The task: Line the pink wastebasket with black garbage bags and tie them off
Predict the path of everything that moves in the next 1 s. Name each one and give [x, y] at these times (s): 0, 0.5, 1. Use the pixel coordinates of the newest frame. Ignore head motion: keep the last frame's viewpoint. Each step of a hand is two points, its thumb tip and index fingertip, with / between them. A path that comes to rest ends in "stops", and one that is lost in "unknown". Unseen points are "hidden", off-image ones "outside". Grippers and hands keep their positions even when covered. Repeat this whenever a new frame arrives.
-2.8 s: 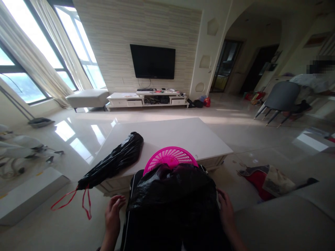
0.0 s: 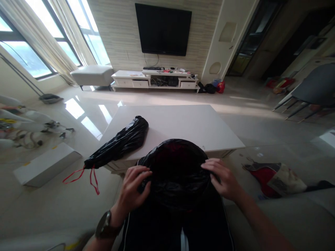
left hand: [147, 180]/[151, 174] [155, 201]/[161, 200] [158, 197]/[160, 194]
right hand: [212, 174]/[202, 168] [212, 196]/[209, 199] [205, 191]/[202, 183]

